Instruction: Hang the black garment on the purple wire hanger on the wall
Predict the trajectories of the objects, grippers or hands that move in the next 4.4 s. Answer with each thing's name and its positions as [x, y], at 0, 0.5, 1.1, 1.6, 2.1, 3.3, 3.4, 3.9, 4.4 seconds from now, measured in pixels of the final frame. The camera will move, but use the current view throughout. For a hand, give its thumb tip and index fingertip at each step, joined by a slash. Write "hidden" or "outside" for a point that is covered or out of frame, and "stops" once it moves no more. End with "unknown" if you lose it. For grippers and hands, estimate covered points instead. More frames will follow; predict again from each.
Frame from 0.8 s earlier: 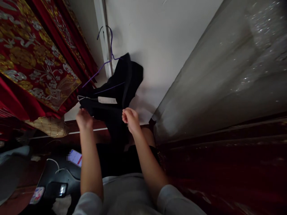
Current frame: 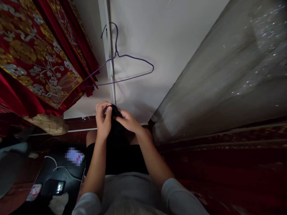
black garment: [117, 125] [120, 113] [119, 111] [129, 103] [126, 100] [110, 103] [110, 95] [118, 103] [113, 99]
purple wire hanger: [117, 60] [117, 60] [121, 57] [111, 57] [114, 59] [87, 56] [95, 43] [109, 60] [109, 60]
left hand: [110, 108]/[110, 105] [103, 122]/[100, 122] [100, 77]/[105, 74] [94, 74]/[97, 75] [92, 78]/[89, 77] [70, 73]/[69, 67] [75, 83]/[80, 80] [115, 118]/[116, 118] [113, 121]/[112, 115]
right hand: [113, 119]/[111, 117] [130, 89]/[131, 90] [136, 86]/[136, 88] unknown

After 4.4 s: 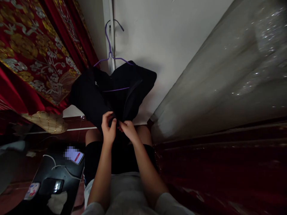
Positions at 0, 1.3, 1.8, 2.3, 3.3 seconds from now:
black garment: [114, 99] [118, 100] [121, 103] [118, 100] [117, 114]
left hand: [114, 120]/[113, 114] [122, 122]/[122, 118] [123, 77]/[120, 81] [80, 111]/[87, 114] [104, 125]/[102, 126]
right hand: [117, 119]/[120, 128] [116, 71]/[117, 77] [119, 79]/[123, 85] [120, 110]/[122, 115] [123, 82]/[121, 83]

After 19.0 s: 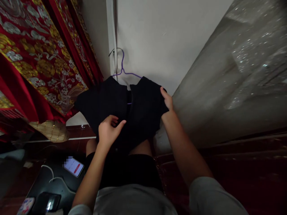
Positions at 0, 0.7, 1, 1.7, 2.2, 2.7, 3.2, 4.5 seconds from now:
black garment: [126, 112] [125, 113] [119, 109] [117, 109] [119, 108] [122, 107] [120, 107] [129, 111]
left hand: [124, 121]/[118, 121] [115, 111]/[112, 110] [117, 125]/[115, 124] [115, 129]/[112, 128] [118, 133]/[114, 130] [123, 136]/[122, 131] [127, 134]/[127, 133] [101, 112]/[100, 117]
right hand: [160, 86]/[154, 90] [159, 87]/[155, 90] [142, 117]/[148, 114] [123, 129]/[123, 132] [121, 131]/[121, 133] [125, 132]/[126, 138] [125, 105]/[123, 109] [127, 121]/[127, 125]

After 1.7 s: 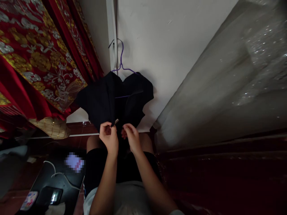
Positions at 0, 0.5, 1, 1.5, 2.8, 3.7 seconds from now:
black garment: [117, 105] [118, 104] [122, 102] [120, 103] [129, 107] [123, 124]
left hand: [114, 125]/[111, 124] [118, 129]/[113, 126] [122, 133]/[122, 127] [127, 131]/[127, 130] [100, 108]/[99, 113] [106, 126]/[104, 131]
right hand: [123, 126]/[122, 128] [121, 128]/[120, 130] [124, 128]/[126, 134] [125, 100]/[123, 104] [127, 117]/[127, 121] [128, 95]/[126, 98]

